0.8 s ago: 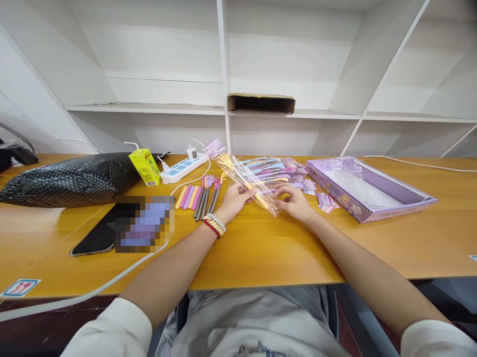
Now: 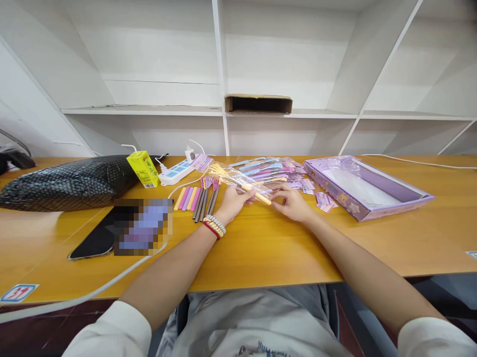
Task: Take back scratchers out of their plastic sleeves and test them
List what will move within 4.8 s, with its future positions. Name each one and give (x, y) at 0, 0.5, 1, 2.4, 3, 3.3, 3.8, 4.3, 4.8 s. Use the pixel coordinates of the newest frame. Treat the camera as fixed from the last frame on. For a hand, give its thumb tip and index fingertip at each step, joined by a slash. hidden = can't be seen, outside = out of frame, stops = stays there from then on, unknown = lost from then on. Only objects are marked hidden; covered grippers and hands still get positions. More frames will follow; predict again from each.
yellow back scratcher: (241, 185) (241, 185) (239, 187) (254, 183) (282, 179) (299, 201) (279, 182) (253, 184) (234, 182)
clear plastic sleeve: (235, 180) (235, 180) (232, 185) (239, 185) (236, 181) (238, 204) (242, 211) stops
left hand: (257, 192)/(253, 192) (256, 191)/(253, 190) (249, 184)/(250, 189) (232, 173)/(234, 179) (217, 175)/(219, 176) (227, 177)/(228, 178) (248, 198)/(244, 182) unknown
right hand: (273, 204)/(270, 202) (272, 204)/(269, 201) (274, 200)/(270, 197) (281, 191)/(280, 192) (314, 169)/(309, 175) (318, 171)/(315, 175) (308, 174)/(308, 175) (280, 191)/(282, 189) (270, 203)/(269, 203)

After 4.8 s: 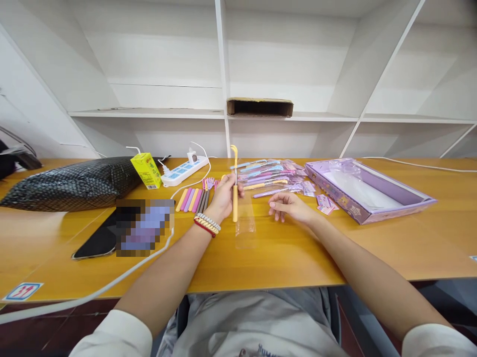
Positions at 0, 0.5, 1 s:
yellow back scratcher: (236, 184) (263, 201) (261, 198)
left hand: (238, 175)/(240, 181) (263, 204)/(264, 204) (263, 201)/(263, 200)
right hand: (270, 205)/(270, 205) (276, 197)/(274, 196) (280, 191)/(279, 195)

